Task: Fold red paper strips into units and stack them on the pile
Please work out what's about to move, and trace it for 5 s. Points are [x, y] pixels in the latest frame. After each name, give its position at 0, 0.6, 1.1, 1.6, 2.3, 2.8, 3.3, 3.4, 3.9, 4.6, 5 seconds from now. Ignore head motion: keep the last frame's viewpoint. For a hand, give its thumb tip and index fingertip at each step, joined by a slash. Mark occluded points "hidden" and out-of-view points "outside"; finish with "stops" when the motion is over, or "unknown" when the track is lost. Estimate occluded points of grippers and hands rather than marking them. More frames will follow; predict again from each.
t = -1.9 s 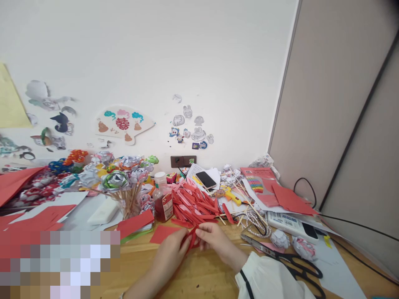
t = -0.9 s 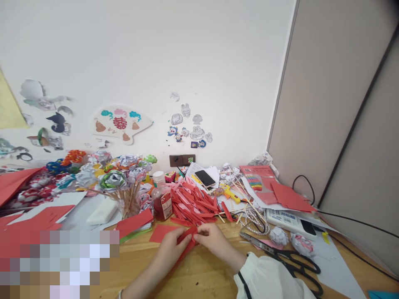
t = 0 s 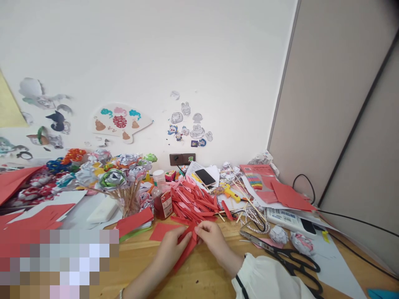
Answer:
red paper piece: [188, 244] [188, 245] [187, 244] [187, 247] [196, 261] [198, 269] [201, 271] [202, 270] [204, 271] [202, 271] [201, 267]
left hand: [192, 233]/[190, 242] [193, 233]/[189, 244] [192, 232]/[189, 242] [194, 230]/[192, 239] [192, 228]/[191, 239] [196, 241]/[189, 245] [195, 240]/[192, 249] [197, 241]/[192, 249] [200, 250]/[194, 250] [201, 252]/[193, 260] [199, 244]/[192, 256]
right hand: [195, 227]/[198, 237] [197, 226]/[198, 238] [194, 229]/[198, 242] [196, 228]/[200, 239] [199, 237]/[206, 243] [197, 241]/[207, 245] [197, 243]/[207, 247] [197, 243]/[207, 247] [198, 245]/[206, 248] [195, 244]/[203, 252] [194, 241]/[201, 250]

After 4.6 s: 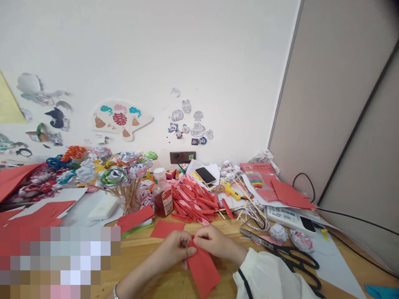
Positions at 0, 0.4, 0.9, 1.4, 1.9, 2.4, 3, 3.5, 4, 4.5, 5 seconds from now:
red paper piece: [202, 267] [201, 263] [199, 250] [195, 234] [191, 227] [190, 245] [191, 247] [193, 247] [196, 251] [196, 252] [196, 248]
left hand: [201, 249]/[193, 256] [199, 241]/[193, 253] [194, 229]/[189, 242] [189, 233]/[184, 244] [189, 227]/[190, 233] [193, 232]/[193, 234] [197, 233]/[195, 238] [190, 221]/[193, 236] [193, 226]/[193, 238] [193, 226]/[197, 238] [190, 224]/[198, 232]
right hand: [196, 241]/[203, 249] [195, 238]/[201, 247] [196, 229]/[200, 240] [200, 228]/[203, 232] [199, 221]/[199, 220] [196, 225]/[193, 226] [193, 231]/[193, 231] [194, 232]/[194, 231] [194, 233]/[193, 233] [192, 235]/[195, 232] [193, 232]/[195, 230]

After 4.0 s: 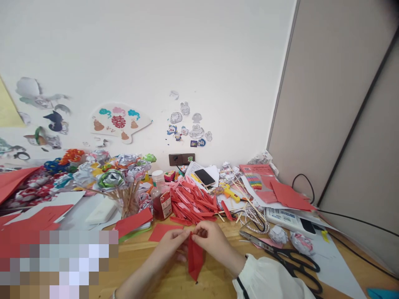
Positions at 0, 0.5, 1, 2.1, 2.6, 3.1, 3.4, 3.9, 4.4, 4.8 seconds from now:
red paper piece: [195, 255] [195, 256] [195, 252] [198, 252] [200, 255] [198, 263] [199, 265] [199, 262] stops
left hand: [192, 229]/[192, 242] [192, 230]/[197, 241] [189, 227]/[197, 236] [192, 230]/[196, 242] [194, 238]/[193, 247] [197, 243]/[193, 251] [199, 248]/[193, 254] [198, 246]/[191, 251] [197, 240]/[191, 250] [198, 238]/[190, 247]
right hand: [193, 237]/[192, 237] [192, 238]/[194, 235] [192, 235]/[195, 233] [194, 232]/[196, 233] [193, 236]/[195, 236] [193, 244]/[194, 244] [193, 248]/[194, 246] [194, 243]/[195, 246] stops

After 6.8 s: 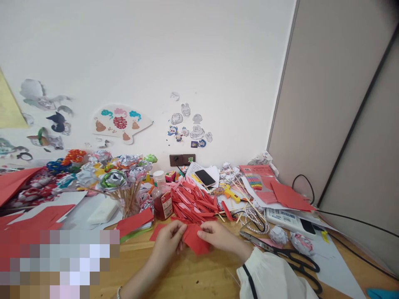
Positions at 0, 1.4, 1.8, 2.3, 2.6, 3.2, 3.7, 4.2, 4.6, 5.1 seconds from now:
red paper piece: [195, 238] [191, 236] [193, 240] [194, 239] [195, 241] [195, 244] [196, 243] [197, 242] [194, 247] [191, 235]
left hand: [190, 225]/[184, 237] [189, 223]/[194, 230] [197, 234]/[195, 234] [195, 232]/[191, 238] [196, 238]/[198, 233] [191, 239]/[196, 234] [198, 240]/[198, 243] [196, 238]/[194, 245] [196, 243]/[192, 251] [195, 233]/[192, 235]
right hand: [197, 234]/[198, 239] [204, 225]/[197, 225] [198, 233]/[195, 232] [198, 233]/[198, 233] [200, 234]/[198, 235] [199, 236]/[198, 236] [199, 238]/[196, 238] [202, 234]/[201, 235] [200, 233]/[199, 236] [195, 233]/[194, 228]

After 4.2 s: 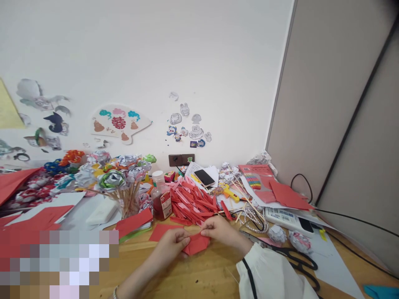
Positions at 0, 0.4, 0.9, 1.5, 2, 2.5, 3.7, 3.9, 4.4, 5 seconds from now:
red paper piece: [196, 242] [193, 246] [190, 235] [192, 229] [192, 227] [192, 232] stops
left hand: [195, 238]/[193, 245] [195, 242]/[191, 251] [194, 233]/[191, 235] [191, 226]/[191, 232] [186, 224]/[189, 219] [189, 224]/[188, 233] [194, 230]/[192, 231] [193, 230]/[192, 231] [195, 231]/[192, 234] [192, 229]/[188, 234]
right hand: [201, 233]/[200, 234] [199, 232]/[198, 235] [194, 233]/[193, 227] [198, 228]/[197, 231] [201, 221]/[197, 218] [200, 226]/[195, 227] [197, 230]/[196, 238] [197, 230]/[197, 243] [195, 233]/[196, 243] [195, 237]/[190, 238]

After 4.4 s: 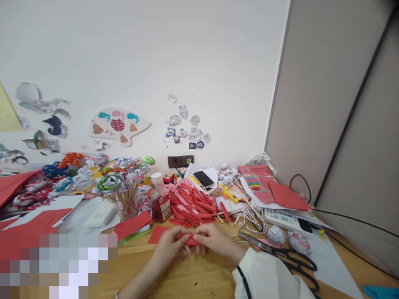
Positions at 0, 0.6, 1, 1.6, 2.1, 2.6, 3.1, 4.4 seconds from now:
red paper piece: [191, 239] [191, 237] [192, 236] [191, 238] [192, 239] [189, 230] [189, 234] [186, 236]
left hand: [194, 234]/[191, 236] [191, 231]/[187, 236] [191, 235]/[189, 234] [194, 240]/[192, 236] [191, 237]/[186, 243] [186, 226]/[181, 233] [185, 223]/[182, 233] [193, 232]/[187, 239]
right hand: [194, 235]/[195, 245] [194, 240]/[190, 241] [195, 235]/[193, 234] [193, 243]/[192, 239] [194, 241]/[196, 243] [195, 235]/[199, 242] [190, 243]/[196, 251] [189, 241]/[192, 258]

